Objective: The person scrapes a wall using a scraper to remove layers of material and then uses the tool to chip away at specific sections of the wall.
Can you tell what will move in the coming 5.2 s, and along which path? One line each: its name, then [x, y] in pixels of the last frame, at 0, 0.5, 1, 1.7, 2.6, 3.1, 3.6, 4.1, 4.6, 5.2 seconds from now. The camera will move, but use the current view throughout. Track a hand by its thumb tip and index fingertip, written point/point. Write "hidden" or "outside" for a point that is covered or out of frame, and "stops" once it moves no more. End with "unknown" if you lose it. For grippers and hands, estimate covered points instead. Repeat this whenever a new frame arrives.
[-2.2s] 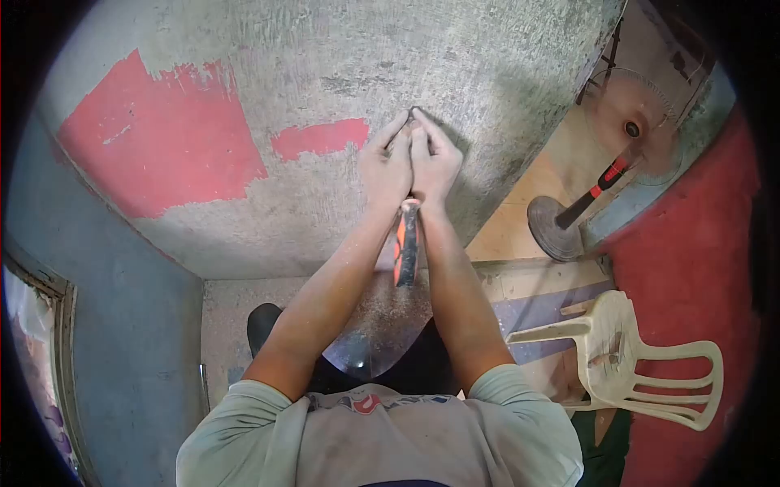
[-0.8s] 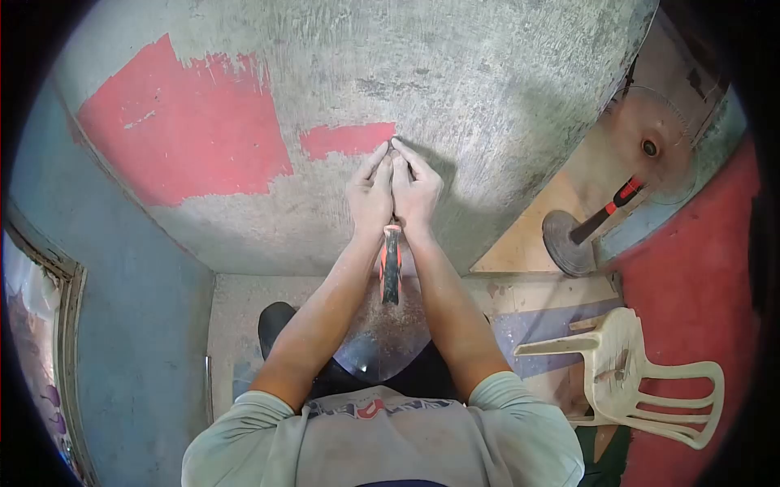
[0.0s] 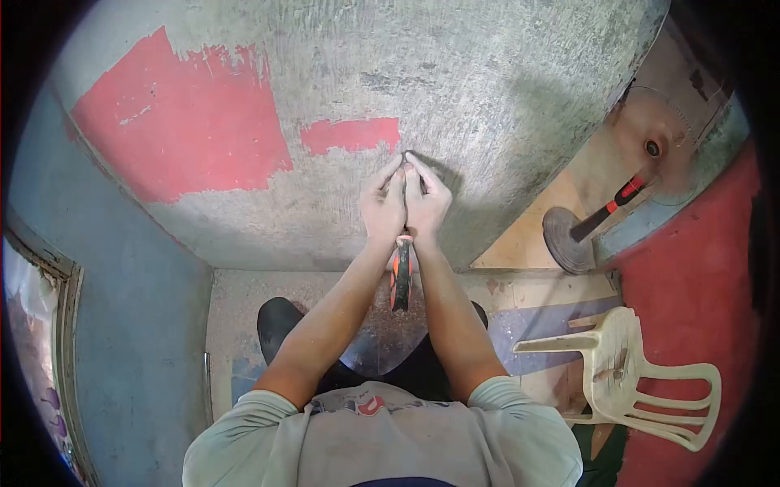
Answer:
scraper with orange and black handle: [403, 239] [411, 213] [382, 241] [440, 236] [448, 234] [446, 236] [438, 244] [394, 229] [385, 219] [386, 235]
left hand: [402, 169]/[400, 152] [411, 144]/[411, 128] [392, 187]/[396, 179] [448, 196]/[452, 204] [451, 194]/[449, 203] [454, 197]/[452, 211] [452, 206]/[453, 215] [390, 184]/[396, 180] [385, 174]/[397, 174] [385, 189]/[395, 195]
right hand: [412, 169]/[413, 156] [426, 136]/[423, 124] [400, 212]/[410, 188] [453, 203]/[461, 181] [466, 200]/[469, 180] [463, 204]/[466, 184] [453, 213]/[457, 194] [406, 194]/[408, 168] [398, 186]/[400, 161] [400, 197]/[398, 174]

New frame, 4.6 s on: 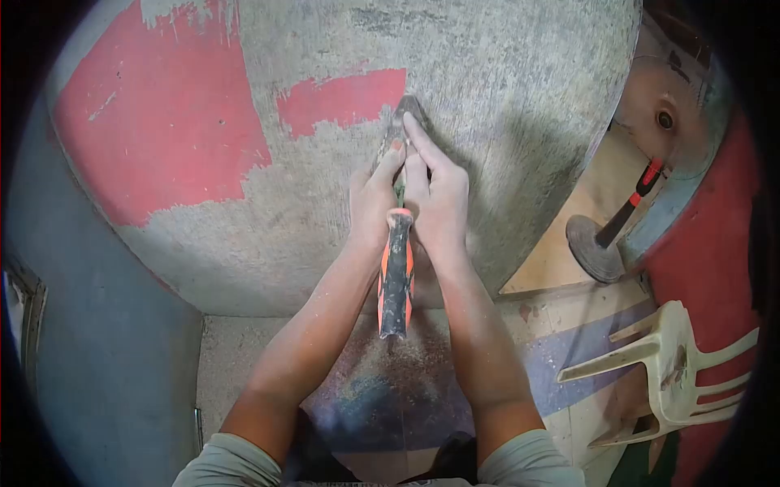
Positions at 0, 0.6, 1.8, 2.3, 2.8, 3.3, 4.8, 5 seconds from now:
scraper with orange and black handle: [400, 214] [404, 240] [405, 202] [405, 182] [401, 172] [407, 153] [393, 213] [388, 211]
left hand: [394, 146]/[410, 150] [396, 173]/[409, 185] [394, 139]/[398, 138] [401, 122]/[407, 128] [400, 113]/[405, 118] [406, 91]/[414, 102] [394, 148]/[401, 160] [389, 135]/[393, 150]
right hand: [415, 161]/[413, 128] [418, 181]/[412, 149] [414, 145]/[409, 113] [422, 128]/[418, 99] [423, 120]/[415, 93] [431, 110]/[422, 80] [421, 157]/[412, 128] [412, 149]/[407, 118]

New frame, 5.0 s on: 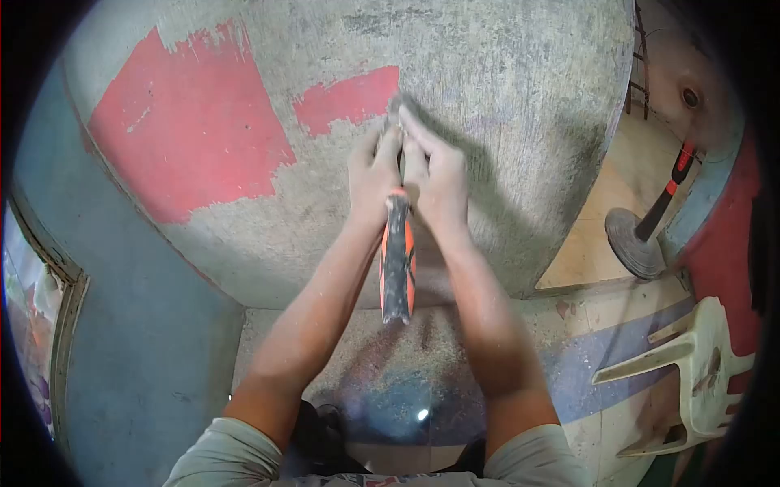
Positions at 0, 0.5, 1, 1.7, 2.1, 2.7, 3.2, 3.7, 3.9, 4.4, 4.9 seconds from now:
scraper with orange and black handle: [397, 197] [407, 164] [410, 164] [412, 222] [402, 221] [404, 176] [397, 178] [401, 173] [401, 227] [403, 211] [410, 189]
left hand: [394, 126]/[400, 140] [393, 99]/[404, 106] [389, 104]/[400, 102] [390, 154]/[401, 152] [392, 154]/[406, 156] [382, 104]/[396, 110] [386, 110]/[400, 112] [379, 98]/[394, 103] [388, 154]/[401, 154] [388, 139]/[396, 140] [384, 112]/[392, 113]
right hand: [413, 137]/[408, 109] [412, 111]/[407, 84] [405, 107]/[404, 79] [410, 168]/[407, 138] [403, 158]/[401, 128] [397, 115]/[395, 88] [396, 122]/[393, 94] [397, 110]/[392, 85] [403, 169]/[399, 141] [403, 145]/[399, 115] [405, 131]/[400, 103]

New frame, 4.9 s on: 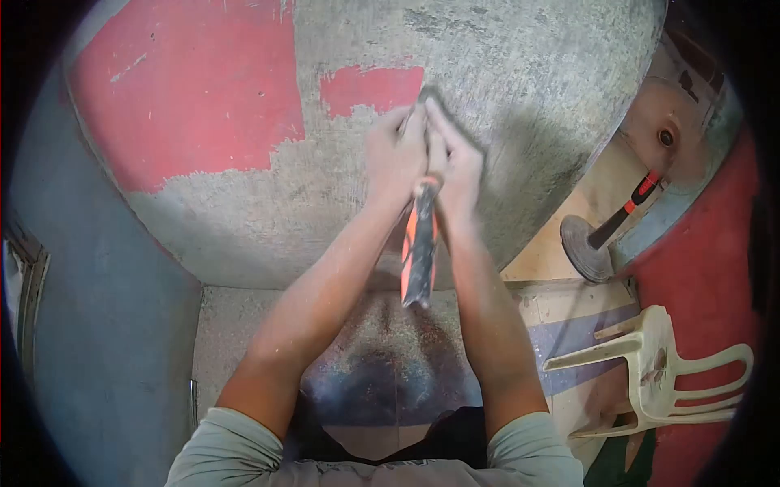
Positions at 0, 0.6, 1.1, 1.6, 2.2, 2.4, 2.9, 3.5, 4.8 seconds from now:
scraper with orange and black handle: [428, 186] [358, 237] [331, 224] [328, 195] [331, 226] [341, 180] [334, 185] [329, 236] [317, 230]
left hand: [420, 111]/[420, 111] [342, 160]/[360, 166] [311, 157]/[326, 143] [304, 151]/[305, 127] [314, 182]/[323, 163] [319, 144]/[330, 131] [314, 141]/[331, 131] [318, 188]/[332, 177] [315, 177]/[332, 175]
right hand: [434, 132]/[432, 104] [361, 178]/[369, 165] [333, 147]/[334, 166] [322, 114]/[322, 139] [323, 145]/[325, 163] [325, 104]/[325, 130] [323, 104]/[324, 130] [326, 158]/[327, 176] [327, 155]/[322, 167]

